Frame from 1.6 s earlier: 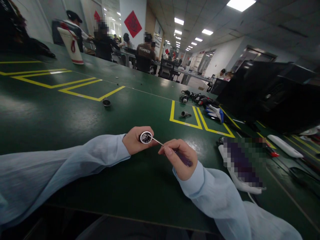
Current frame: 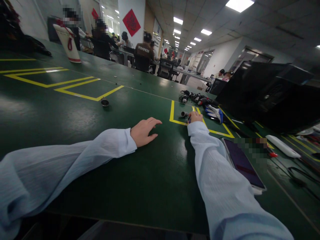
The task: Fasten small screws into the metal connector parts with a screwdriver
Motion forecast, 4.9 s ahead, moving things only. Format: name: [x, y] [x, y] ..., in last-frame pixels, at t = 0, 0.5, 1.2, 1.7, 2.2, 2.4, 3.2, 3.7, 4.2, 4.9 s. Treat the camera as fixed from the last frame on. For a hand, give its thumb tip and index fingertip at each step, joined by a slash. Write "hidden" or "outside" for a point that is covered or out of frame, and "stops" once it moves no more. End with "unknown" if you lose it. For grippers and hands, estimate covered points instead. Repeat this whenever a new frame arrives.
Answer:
purple-handled screwdriver: [191, 118] [182, 118] [166, 117] [166, 116] [159, 113] [155, 112] [149, 111] stops
cylindrical metal connector: [105, 103] [105, 103] [103, 97] [103, 100] [122, 109] [130, 110] [133, 111] [132, 114] [132, 112] [132, 111]
left hand: [157, 134]/[161, 124] [152, 130]/[156, 123] [107, 101]/[108, 96] [110, 103]/[103, 103] [130, 115]/[123, 111] [138, 117]/[133, 116] stops

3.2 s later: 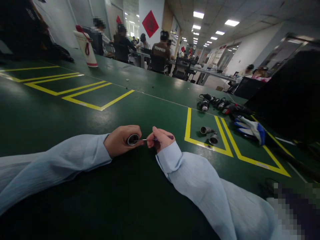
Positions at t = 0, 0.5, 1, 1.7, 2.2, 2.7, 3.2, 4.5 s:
purple-handled screwdriver: [158, 139] [157, 145] [157, 144] [156, 142] [155, 141] [155, 141] [157, 142] [148, 151]
cylindrical metal connector: [133, 139] [132, 143] [132, 140] [131, 139] [131, 143] [131, 141] [130, 138] [125, 134]
right hand: [153, 126]/[149, 139] [151, 133]/[148, 148] [153, 131]/[148, 146] [155, 128]/[149, 142] [153, 128]/[148, 141] [152, 128]/[148, 141] [153, 130]/[147, 143] [138, 149]/[142, 159]

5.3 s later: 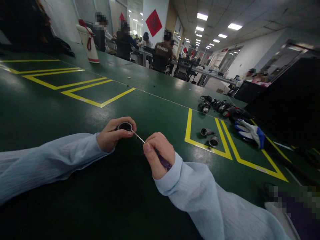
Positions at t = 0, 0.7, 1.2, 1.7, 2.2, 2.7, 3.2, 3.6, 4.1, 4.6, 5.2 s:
purple-handled screwdriver: [153, 150] [112, 187] [113, 182] [115, 178] [151, 196] [179, 211] [217, 186] [213, 177] [216, 181] [215, 178] [205, 183]
cylindrical metal connector: [125, 128] [202, 136] [211, 139] [211, 139] [210, 145] [190, 154] [178, 159] [177, 153] stops
left hand: [132, 133]/[134, 132] [208, 145]/[206, 137] [210, 168]/[214, 162] [207, 164]/[216, 155] [206, 149]/[212, 145] [191, 169]/[201, 169] [180, 184]/[184, 194] [176, 162]/[184, 171] [177, 157]/[186, 149] [180, 161]/[185, 144] [180, 159]/[184, 145]
right hand: [146, 147]/[147, 156] [93, 205]/[96, 205] unknown

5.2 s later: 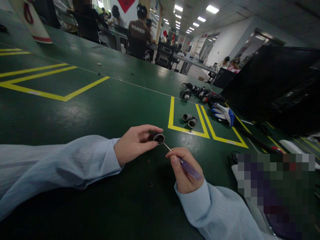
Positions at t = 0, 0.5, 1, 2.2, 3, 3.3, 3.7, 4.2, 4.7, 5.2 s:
purple-handled screwdriver: [181, 161] [175, 165] [173, 167] [182, 177] [174, 167] [174, 168] [174, 168] [176, 172] [182, 174] [177, 165]
tiny ring-shaped fastener: [151, 185] [151, 185] [151, 185] [148, 162] hidden hidden hidden hidden hidden hidden
tiny ring-shaped fastener: [149, 161] [149, 161] [149, 161] [149, 161] [149, 161] [149, 161] [149, 161] [149, 161] [157, 174] hidden
left hand: [159, 144]/[163, 132] [159, 142]/[160, 135] [158, 142]/[159, 135] [159, 142]/[161, 133] [159, 143]/[161, 136] [158, 141]/[161, 136] [158, 142]/[161, 137] [157, 137]/[161, 132] [153, 133]/[160, 132] [155, 141]/[161, 131]
right hand: [174, 158]/[167, 158] [167, 162]/[161, 163] [165, 162]/[159, 162] [171, 174]/[165, 183] [166, 162]/[159, 161] [166, 165]/[160, 164] [165, 164]/[159, 163] [168, 169]/[161, 179] [170, 166]/[169, 184] [171, 165]/[163, 163]

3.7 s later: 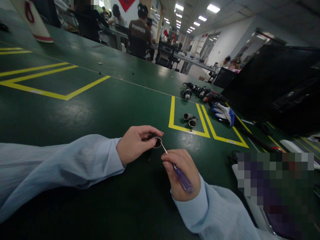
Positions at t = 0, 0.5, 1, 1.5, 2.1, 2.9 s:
purple-handled screwdriver: [175, 167] [177, 171] [184, 173] [179, 164] [175, 165] [173, 168]
tiny ring-shaped fastener: [149, 160] [149, 160] [159, 173] hidden hidden hidden
left hand: [159, 141]/[162, 136] [158, 136]/[162, 131] [155, 133]/[161, 131] [156, 140]/[162, 131] stops
right hand: [167, 163]/[160, 162] [169, 168]/[163, 177] [171, 165]/[170, 183] [173, 164]/[165, 162] [166, 161]/[159, 162] [165, 164]/[159, 163]

